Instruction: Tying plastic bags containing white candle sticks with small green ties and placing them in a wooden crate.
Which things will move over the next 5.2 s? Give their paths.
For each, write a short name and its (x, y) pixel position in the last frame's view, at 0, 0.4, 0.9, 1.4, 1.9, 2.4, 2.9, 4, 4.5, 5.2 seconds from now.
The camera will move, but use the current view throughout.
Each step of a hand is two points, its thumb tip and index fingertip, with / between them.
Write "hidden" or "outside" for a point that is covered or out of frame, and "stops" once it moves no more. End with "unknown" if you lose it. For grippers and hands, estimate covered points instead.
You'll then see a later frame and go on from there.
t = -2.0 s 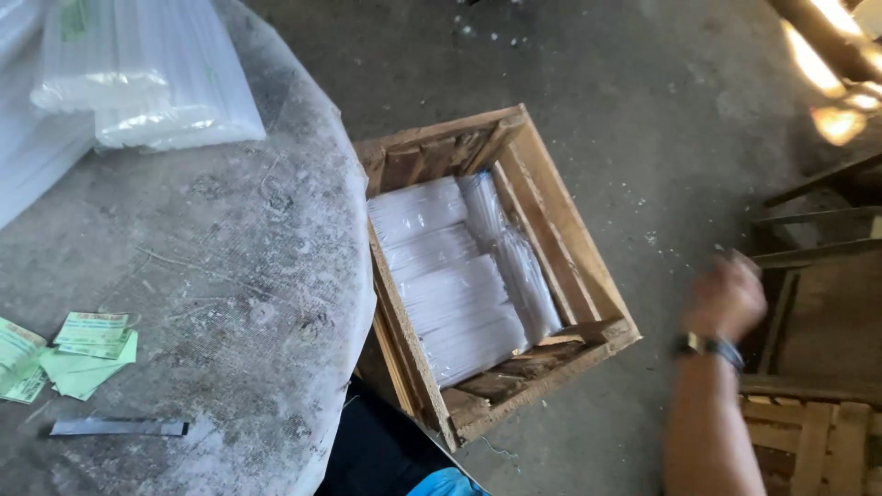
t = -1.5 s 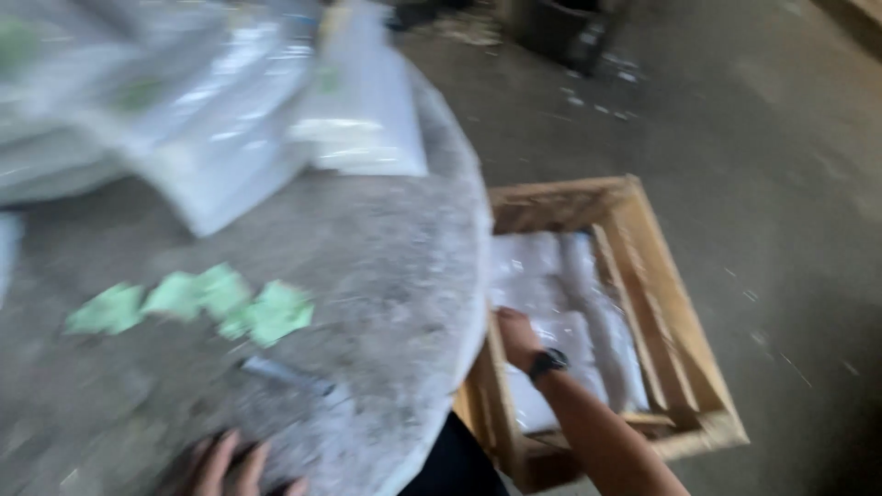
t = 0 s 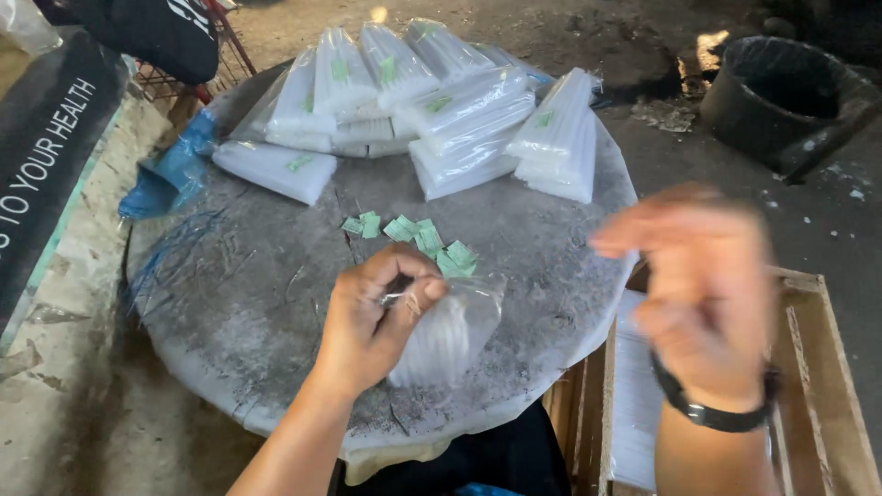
clear plastic bag of white candles: (441, 335) (504, 330) (512, 362) (465, 319) (457, 366) (460, 376) (456, 348) (449, 347) (451, 353) (459, 358)
small green paper label: (353, 226) (353, 226) (355, 230) (364, 226) (427, 322) (430, 341) (437, 334) (450, 311) (488, 311) (462, 348)
left hand: (437, 282)/(434, 296) (358, 154)/(360, 159) (350, 228)/(344, 232) (361, 228)/(369, 225) (415, 324)/(437, 287) (425, 338)/(428, 342) (399, 327)/(410, 335) (427, 289)/(425, 299) (471, 282)/(465, 299) (452, 363)/(440, 326)
right hand: (642, 294)/(653, 221) (507, 334)/(506, 334) (503, 371)/(533, 392) (465, 315)/(511, 332) (457, 381)/(437, 333) (471, 378)/(439, 344) (461, 348)/(450, 297) (489, 322)/(464, 280) (497, 328)/(469, 342) (504, 319)/(446, 301)

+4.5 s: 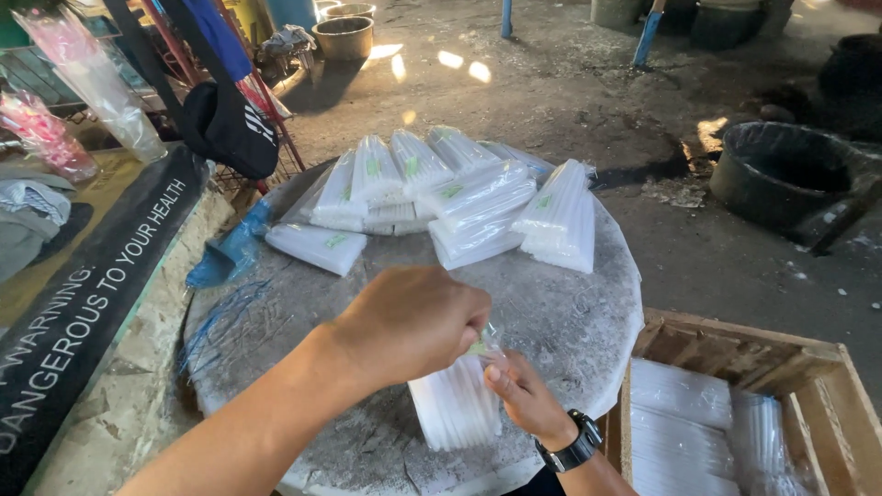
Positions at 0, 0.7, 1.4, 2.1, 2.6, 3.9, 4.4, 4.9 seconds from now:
clear plastic bag of white candles: (455, 397) (459, 400) (454, 394) (458, 392) (456, 389) (442, 384) (438, 388) (449, 399)
small green paper label: (477, 349) (456, 380) (459, 419) (469, 407) (464, 403) (451, 416) (444, 417) (456, 420)
left hand: (463, 326)/(459, 340) (448, 391)/(439, 362) (487, 293)/(471, 304) (436, 362)/(435, 341) (435, 353)/(424, 296) (400, 317)/(389, 329) (408, 344)/(411, 346) (479, 368)/(454, 374)
right hand: (488, 366)/(469, 384) (489, 355)/(446, 344) (473, 341)/(449, 343) (478, 320)/(450, 330) (476, 319)/(454, 326) (459, 315)/(442, 331) (456, 309)/(428, 333) (428, 328)/(432, 330)

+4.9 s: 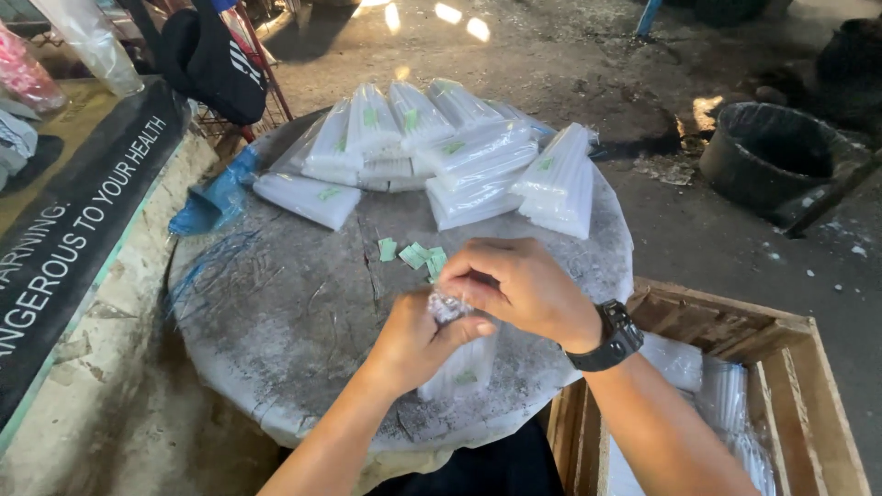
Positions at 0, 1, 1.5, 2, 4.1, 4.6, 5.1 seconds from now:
clear plastic bag of white candles: (459, 355) (477, 339) (461, 354) (454, 360) hidden (445, 353) (450, 358)
small green paper label: (466, 376) (484, 363) (468, 375) (461, 389) hidden hidden hidden
thin string tie: hidden hidden hidden hidden (293, 301) (379, 275) (428, 334)
left hand: (488, 326)/(461, 332) (484, 290)/(467, 231) (478, 278)/(471, 268) (470, 284)/(463, 284) (304, 301)/(294, 304) (372, 272)/(375, 277) (418, 340)/(417, 338)
right hand: (445, 283)/(447, 285) (458, 312)/(444, 306) (434, 322)/(427, 313) (442, 325)/(431, 299) unknown

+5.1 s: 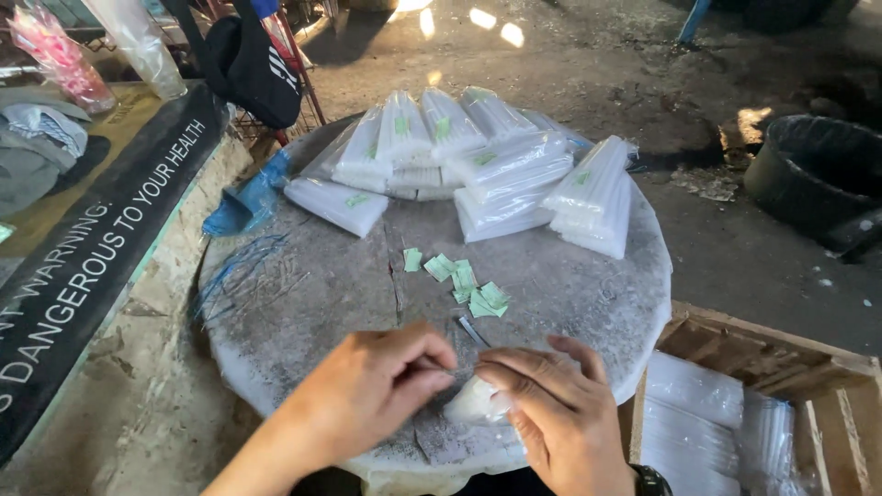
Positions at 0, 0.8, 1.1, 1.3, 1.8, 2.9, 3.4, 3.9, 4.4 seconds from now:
clear plastic bag of white candles: (480, 402) (531, 425) (492, 407) (487, 395) (483, 366) (485, 361) (439, 364) (458, 352) (452, 389)
thin string tie: (456, 372) (505, 363) (524, 359) (484, 339) (462, 324) (487, 370) (452, 321) (466, 316) (481, 311)
left hand: (446, 378)/(444, 375) (516, 359)/(523, 347) (501, 352)/(493, 352) (475, 329)/(471, 334) (436, 335)/(446, 352) (452, 390)/(467, 398) (405, 341)/(414, 358) (467, 369)/(481, 360) (459, 337)/(452, 356)
right hand: (505, 397)/(480, 372) (523, 400)/(512, 401) (509, 382)/(495, 370) (500, 363)/(490, 359) (486, 297)/(477, 310) (514, 345)/(520, 341) (458, 309)/(462, 325) (458, 325)/(444, 340) (482, 325)/(470, 332)

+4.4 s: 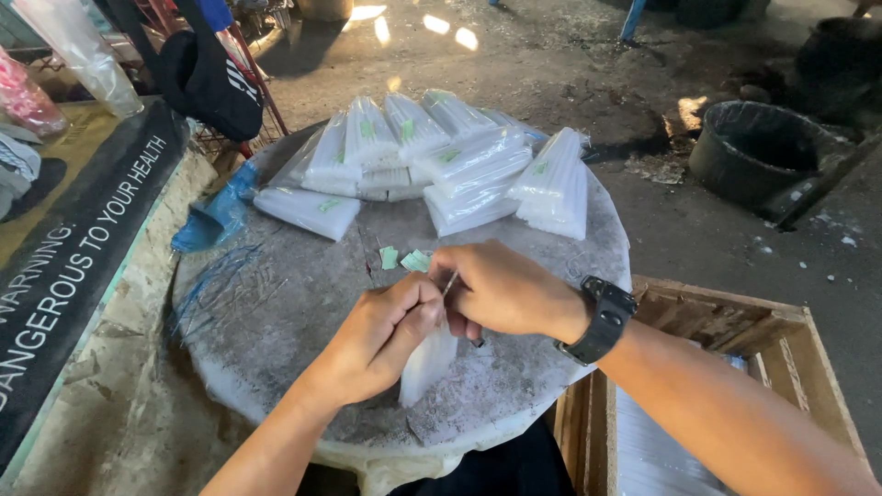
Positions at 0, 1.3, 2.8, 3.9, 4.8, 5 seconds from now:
clear plastic bag of white candles: (429, 358) (456, 387) (449, 386) (452, 380) stops
thin string tie: (449, 284) (458, 314) (445, 326) (454, 317) (456, 322) (463, 331)
left hand: (430, 306)/(426, 325) (440, 335)/(438, 355) (432, 306)/(434, 309) (440, 296)/(444, 315) (451, 302)/(447, 329) (447, 299)/(443, 327)
right hand: (452, 298)/(441, 305) (449, 332)/(448, 328) (453, 312)/(446, 319) (461, 328)/(468, 309) (465, 323)/(474, 328) (483, 329)/(487, 336)

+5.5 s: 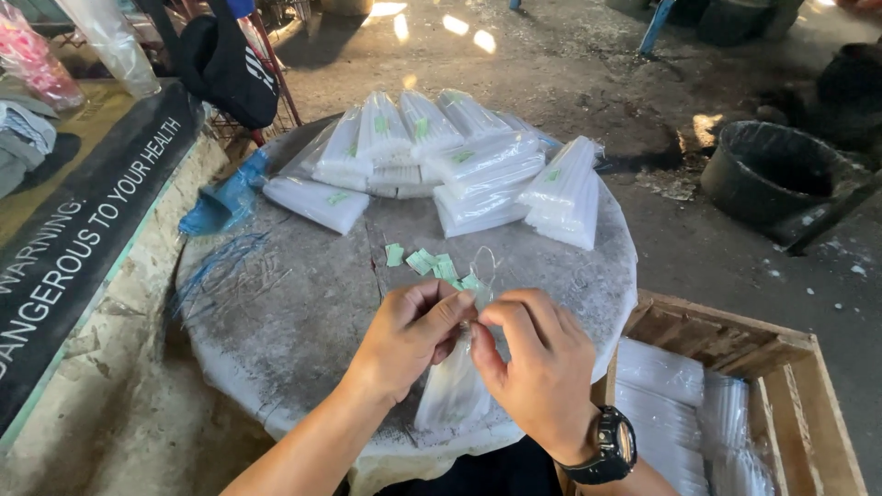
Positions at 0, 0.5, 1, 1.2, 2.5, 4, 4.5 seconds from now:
clear plastic bag of white candles: (453, 382) (456, 378) (457, 367) (455, 369) (456, 383) (479, 389) (465, 376)
thin string tie: (470, 321) (485, 338) (474, 324) (475, 331) (472, 337) hidden (474, 320)
left hand: (468, 293)/(459, 323) (460, 328)/(440, 346) (452, 298)/(437, 300) (458, 298)/(450, 302) (469, 316)/(476, 317) (471, 349)/(487, 336) (464, 302)/(458, 294)
right hand: (481, 318)/(489, 325) (507, 350)/(514, 339) (513, 368)/(506, 367) (508, 374)/(500, 381) (487, 337)/(479, 341) (492, 321)/(478, 323) (486, 312)/(483, 319)

